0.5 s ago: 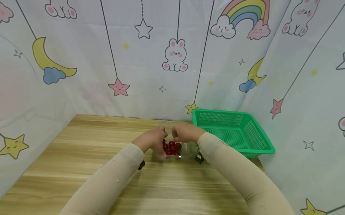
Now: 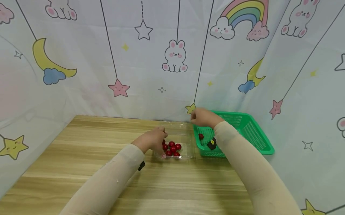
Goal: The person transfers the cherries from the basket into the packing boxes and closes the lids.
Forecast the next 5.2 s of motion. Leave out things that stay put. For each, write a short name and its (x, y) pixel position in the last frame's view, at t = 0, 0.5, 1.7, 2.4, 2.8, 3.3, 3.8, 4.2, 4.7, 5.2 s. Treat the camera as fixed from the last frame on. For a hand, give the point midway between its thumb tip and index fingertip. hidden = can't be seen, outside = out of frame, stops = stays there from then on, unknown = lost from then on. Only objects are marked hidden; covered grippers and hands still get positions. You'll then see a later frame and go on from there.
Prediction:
clear plastic clamshell box: (176, 143) (176, 144) (176, 144) (176, 144) (175, 145) (173, 146) (172, 146) (168, 145) (163, 143) (162, 143)
red cherry: (201, 137) (201, 137) (203, 129) (182, 127) (170, 139) (166, 142) hidden hidden hidden hidden
left hand: (164, 145) (165, 145) (165, 145) (164, 145) (164, 145) (165, 145) (163, 145) (158, 145) (153, 143) (145, 133)
right hand: (190, 122) (197, 125) (198, 129) (179, 128) (167, 139) (165, 141) (167, 141) (169, 131) (175, 127) (177, 130)

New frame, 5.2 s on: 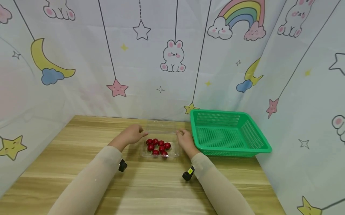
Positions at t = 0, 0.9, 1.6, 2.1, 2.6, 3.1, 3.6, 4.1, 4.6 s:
left hand: (144, 133) (145, 132) (144, 127) (142, 123) (143, 127) (142, 132) (141, 138) (142, 136) (141, 134)

